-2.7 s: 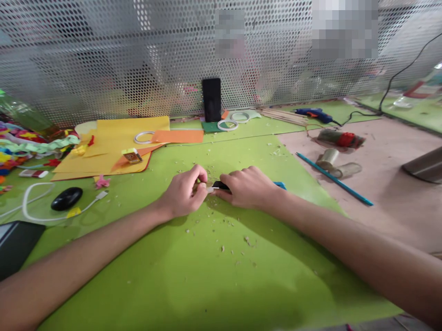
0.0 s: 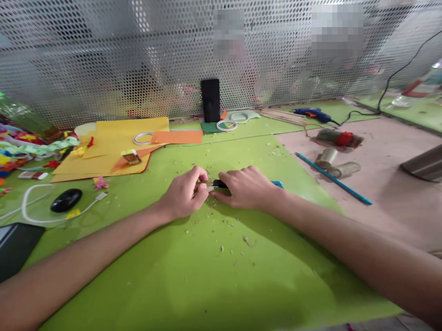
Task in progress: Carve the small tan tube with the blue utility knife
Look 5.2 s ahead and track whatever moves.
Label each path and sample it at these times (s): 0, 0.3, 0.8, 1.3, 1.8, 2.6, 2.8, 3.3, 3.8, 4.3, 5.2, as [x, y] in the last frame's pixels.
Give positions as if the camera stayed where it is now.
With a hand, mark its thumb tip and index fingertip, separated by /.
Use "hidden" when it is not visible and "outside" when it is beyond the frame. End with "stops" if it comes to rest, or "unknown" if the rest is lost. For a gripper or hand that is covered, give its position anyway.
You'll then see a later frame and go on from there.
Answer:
left hand: [204, 186]/[205, 182] [203, 185]/[205, 181] [203, 184]/[205, 181] [200, 177]/[203, 180] [205, 184]/[207, 184] [205, 187]/[206, 185] [205, 187]/[207, 186] [205, 184]/[206, 183] [204, 183]/[205, 180] [205, 180]/[207, 173] [207, 180]/[209, 177]
right hand: [212, 192]/[228, 187] [211, 190]/[227, 186] [211, 190]/[230, 188] [209, 195]/[227, 183] [209, 208]/[224, 192] [208, 209]/[227, 197] [208, 208]/[229, 198] [209, 202]/[225, 193] [208, 198]/[225, 190] [208, 188]/[226, 179] [210, 186]/[229, 180]

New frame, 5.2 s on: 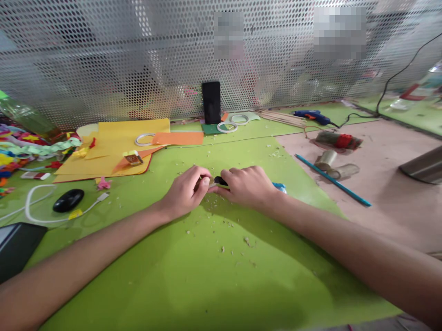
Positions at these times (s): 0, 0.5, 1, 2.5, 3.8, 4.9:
right hand: [211, 187]/[229, 182] [210, 188]/[229, 183] [209, 196]/[225, 185] [210, 205]/[224, 193] [210, 201]/[229, 191] [211, 193]/[228, 187]

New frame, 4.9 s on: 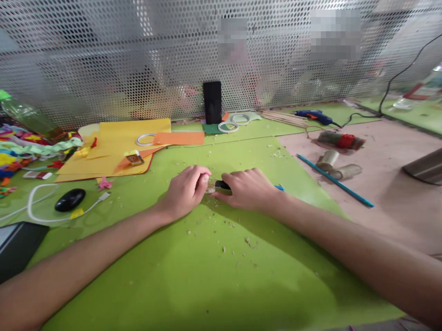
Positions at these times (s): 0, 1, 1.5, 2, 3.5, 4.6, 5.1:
small tan tube: [210, 186] [209, 190] [209, 191] [209, 191] [208, 184] [208, 177] [209, 181]
left hand: [207, 179]/[208, 177] [208, 181]/[208, 177] [209, 181]/[210, 178] [208, 181]/[209, 177] [209, 186]/[214, 175] [211, 182]/[213, 170] [216, 190]/[217, 174]
right hand: [212, 193]/[229, 187] [213, 194]/[229, 190] [212, 195]/[227, 188] [213, 194]/[227, 189] [218, 186]/[233, 186] [212, 188]/[231, 174] [210, 194]/[227, 177]

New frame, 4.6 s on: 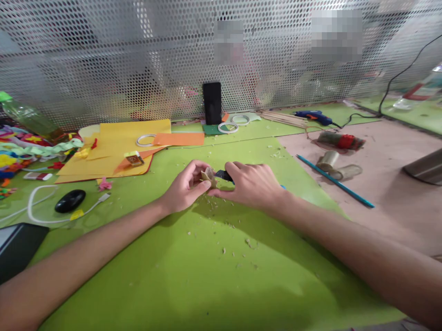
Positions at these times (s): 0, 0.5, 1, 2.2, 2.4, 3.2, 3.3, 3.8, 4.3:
small tan tube: [208, 177] [209, 182] [209, 181] [209, 181] [209, 181] [211, 182] [212, 181] [206, 178] [205, 194]
left hand: [211, 182]/[213, 171] [216, 191]/[217, 175] [217, 191]/[215, 175] [216, 190]/[216, 173] [216, 189]/[217, 171] [216, 191]/[218, 174] [216, 191]/[218, 174] [204, 181]/[213, 170] [207, 180]/[208, 193]
right hand: [212, 188]/[230, 175] [210, 194]/[227, 178] [210, 194]/[226, 177] [211, 192]/[225, 179] [212, 191]/[226, 179] [213, 189]/[228, 182] [213, 189]/[228, 182] [211, 197]/[226, 180] [211, 207]/[221, 185]

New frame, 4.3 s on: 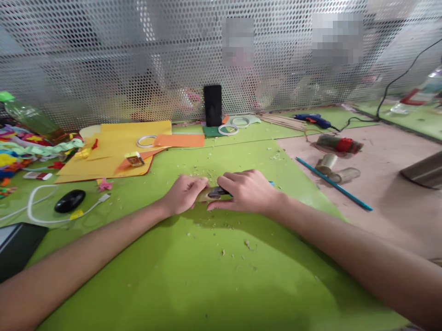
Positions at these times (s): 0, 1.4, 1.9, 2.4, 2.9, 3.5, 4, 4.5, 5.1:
small tan tube: [204, 195] [208, 197] [208, 197] [208, 197] [210, 200] [210, 200] [208, 205] [208, 203] [208, 191]
left hand: [207, 181]/[208, 195] [207, 205]/[209, 190] [208, 204]/[209, 188] [208, 203]/[209, 187] [207, 206]/[212, 186] [207, 205]/[213, 185] [203, 212]/[216, 184] [203, 210]/[215, 184] [206, 193]/[218, 181]
right hand: [211, 208]/[220, 187] [210, 205]/[222, 187] [210, 204]/[222, 187] [210, 202]/[224, 189] [210, 211]/[219, 190] [211, 213]/[223, 193] [213, 226]/[219, 195] [211, 218]/[222, 194] [212, 200]/[225, 185]

